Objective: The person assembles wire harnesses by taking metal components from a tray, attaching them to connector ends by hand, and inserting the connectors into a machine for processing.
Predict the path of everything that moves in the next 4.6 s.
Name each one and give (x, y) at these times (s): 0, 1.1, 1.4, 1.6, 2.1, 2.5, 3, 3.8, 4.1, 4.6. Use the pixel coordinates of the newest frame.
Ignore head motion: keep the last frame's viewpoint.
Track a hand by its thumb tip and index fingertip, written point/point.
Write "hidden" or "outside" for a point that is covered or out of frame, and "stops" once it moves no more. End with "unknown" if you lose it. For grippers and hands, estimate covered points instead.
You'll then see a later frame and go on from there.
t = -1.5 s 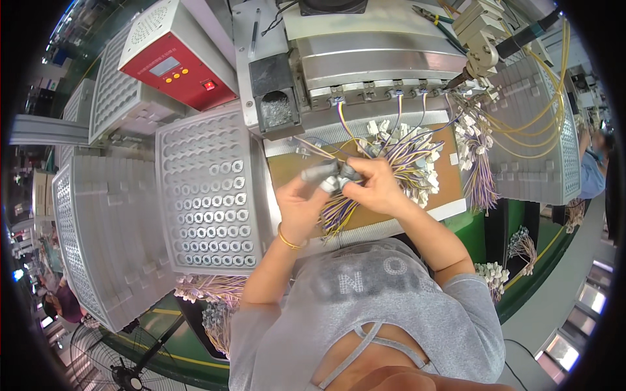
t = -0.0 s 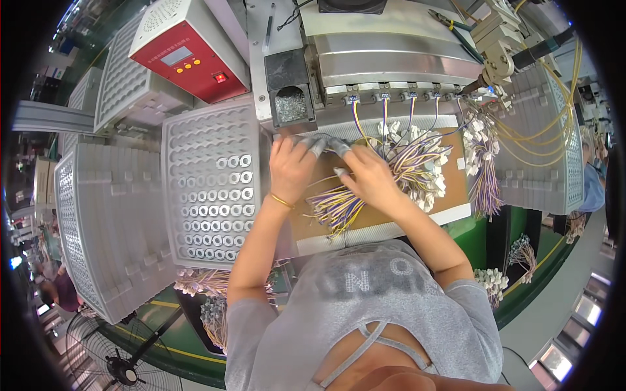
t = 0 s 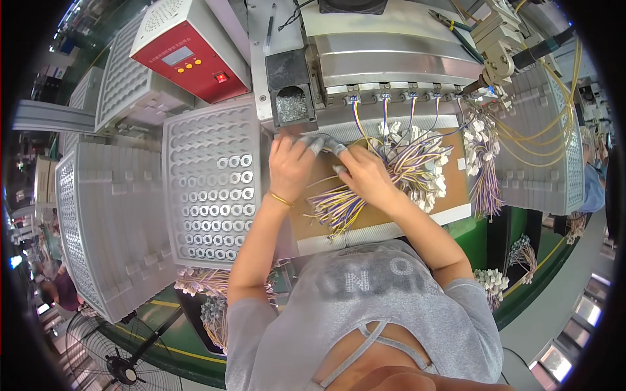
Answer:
small round metal component: hidden (218, 170) (270, 165) (333, 175) (349, 179) (355, 175) (365, 167) (415, 98) stops
left hand: (312, 153)/(318, 143) (217, 173)/(201, 173) (269, 170)/(262, 152) (330, 188)/(324, 162) (345, 193)/(341, 164) (341, 179)/(343, 164) (355, 176)/(360, 153) (299, 186)/(303, 175) (294, 188)/(296, 174) (229, 169)/(218, 164)
right hand: (345, 164)/(347, 156) (357, 176)/(369, 171) (359, 171)/(361, 170) (354, 177)/(355, 175) (362, 181)/(363, 176) (360, 182)/(369, 178) (376, 164)/(370, 159) (419, 101)/(412, 106) (375, 160)/(383, 151) (374, 173)/(367, 164)

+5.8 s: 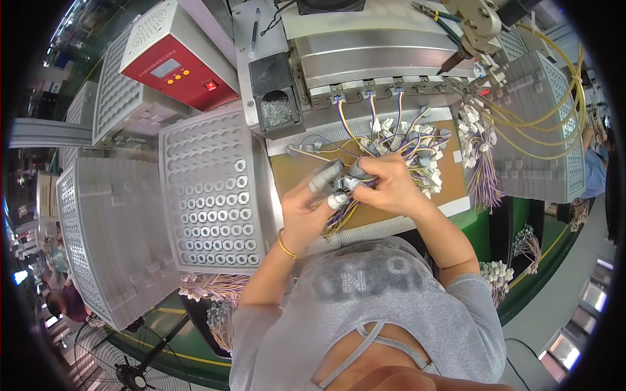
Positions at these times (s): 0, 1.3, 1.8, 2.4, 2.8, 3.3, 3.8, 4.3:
small round metal component: (341, 185) (324, 192) (332, 189) (346, 184) (345, 186) (349, 172) (371, 163) (355, 175)
left hand: (337, 193)/(334, 169) (327, 195)/(325, 178) (333, 197)/(331, 179) (337, 196)/(334, 173) (344, 200)/(341, 174) (340, 180)/(343, 164) (348, 134)/(349, 130) (346, 186)/(341, 158)
right hand: (355, 185)/(364, 180) (481, 91)/(485, 79) (487, 95)/(489, 83) (355, 186)/(357, 182) (359, 186)/(365, 184) (359, 178)/(360, 178) (376, 167)/(369, 155) (361, 174)/(358, 164)

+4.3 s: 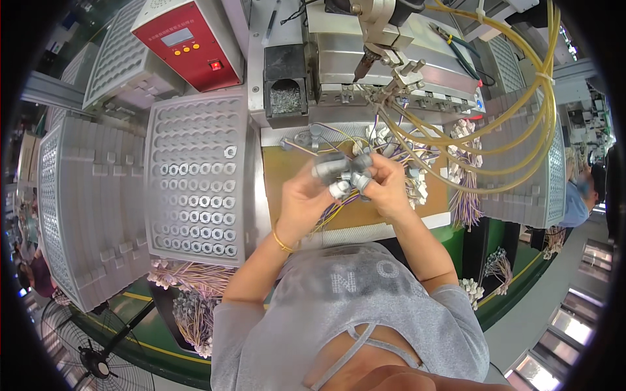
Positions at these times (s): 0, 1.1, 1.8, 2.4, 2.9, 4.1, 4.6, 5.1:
bundle of purple and yellow wires with white connectors: (381, 176) (372, 171) (356, 173) (382, 174) (379, 172) (378, 176) (368, 183) (377, 181)
small round metal component: (349, 177) (356, 113) (309, 164) (357, 111) (340, 99) stops
small round metal component: hidden (226, 155) (226, 155) (226, 155) (226, 155) (226, 155) (231, 154) (328, 185)
left hand: (340, 186)/(339, 158) (324, 178)/(325, 163) (304, 169)/(305, 149) (337, 197)/(341, 192) (303, 205)/(305, 198) (305, 209)/(309, 194) (228, 159)/(217, 154) (317, 192)/(317, 172)
right hand: (355, 176)/(353, 167) (367, 121)/(360, 120) (319, 167)/(319, 158) (364, 115)/(356, 113) (463, 130)/(465, 121) (471, 130)/(475, 115) (373, 180)/(368, 169) (354, 185)/(356, 180)

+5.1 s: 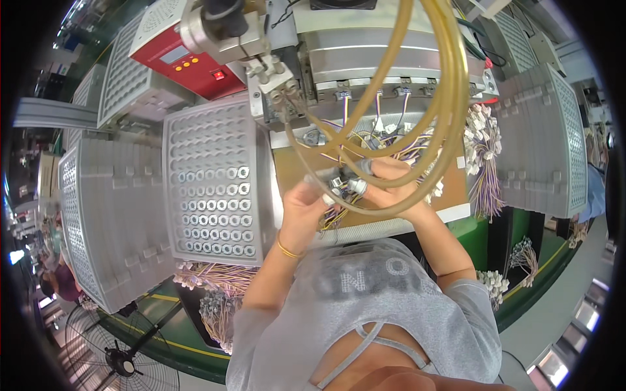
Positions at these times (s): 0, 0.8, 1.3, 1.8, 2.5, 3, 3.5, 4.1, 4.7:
bundle of purple and yellow wires with white connectors: (386, 176) (403, 170) (407, 168) (398, 169) (408, 166) (396, 169) (392, 173) (379, 179) (386, 178)
small round metal component: (336, 183) (356, 183) (359, 185) (459, 122) (430, 93) stops
small round metal component: hidden hidden hidden hidden hidden hidden hidden (201, 176) (315, 188)
left hand: (326, 191)/(325, 170) (349, 196)/(344, 169) (354, 190)/(355, 174) (366, 190)/(369, 183) (400, 132)/(405, 113) (366, 190)/(370, 183) (331, 209)/(334, 197) (211, 178)/(205, 175) (310, 197)/(304, 171)
right hand: (363, 182)/(365, 176) (370, 189)/(369, 177) (370, 193)/(371, 182) (459, 127)/(453, 119) (436, 97)/(427, 101) (487, 92)/(494, 85) (494, 93)/(501, 86) (358, 203)/(356, 195) (342, 189)/(343, 188)

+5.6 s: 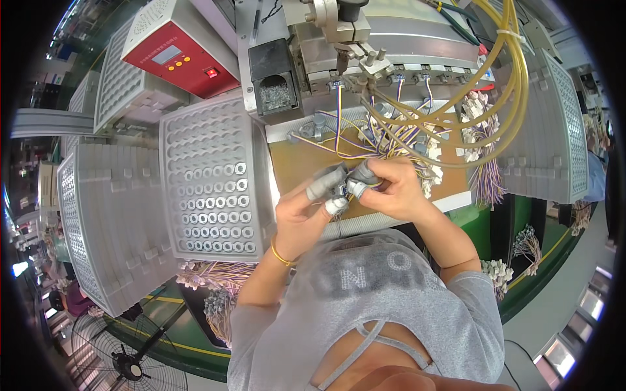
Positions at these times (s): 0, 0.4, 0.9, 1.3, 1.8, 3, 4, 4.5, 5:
small round metal component: (341, 191) (346, 177) (475, 106) (454, 89) (452, 83) hidden (447, 77) hidden hidden
small round metal component: hidden hidden hidden hidden hidden (248, 161) (343, 187) (338, 177) (301, 235)
left hand: (341, 204)/(336, 172) (334, 178)/(341, 160) (357, 189)/(360, 183) (360, 193)/(363, 182) (311, 191)/(313, 179) (245, 174)/(240, 153) (344, 198)/(337, 170) (328, 181)/(334, 163) (352, 199)/(359, 186)
right hand: (359, 187)/(360, 187) (357, 181)/(352, 176) (468, 110)/(464, 107) (455, 94)/(450, 97) (458, 89)/(456, 100) (353, 184)/(346, 172) (361, 188)/(361, 182) (351, 177)/(349, 169) (321, 232)/(323, 213)

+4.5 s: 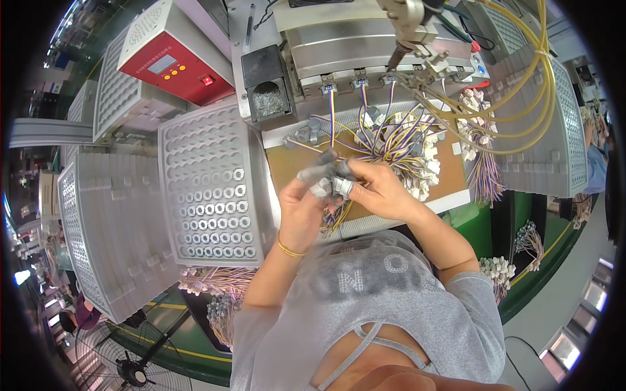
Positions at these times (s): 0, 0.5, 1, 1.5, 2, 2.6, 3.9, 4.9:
bundle of purple and yellow wires with white connectors: (386, 161) (386, 165) (387, 159) (382, 159) (377, 164) (378, 161) (381, 160) (372, 173)
small round metal component: (333, 182) (297, 241) (461, 97) (460, 83) hidden hidden hidden hidden
small round metal component: hidden hidden hidden hidden hidden (194, 186) (316, 164) (334, 93)
left hand: (323, 186)/(328, 167) (350, 201)/(357, 189) (339, 185)/(346, 172) (314, 188)/(315, 173) (295, 181)/(292, 166) (199, 182)/(188, 184) (307, 168)/(310, 153) (309, 185)/(309, 169)
right hand: (346, 181)/(343, 173) (317, 236)/(319, 218) (469, 102)/(465, 109) (463, 87)/(454, 89) (320, 186)/(315, 170) (334, 161)/(336, 159) (328, 172)/(333, 168) (343, 93)/(336, 98)

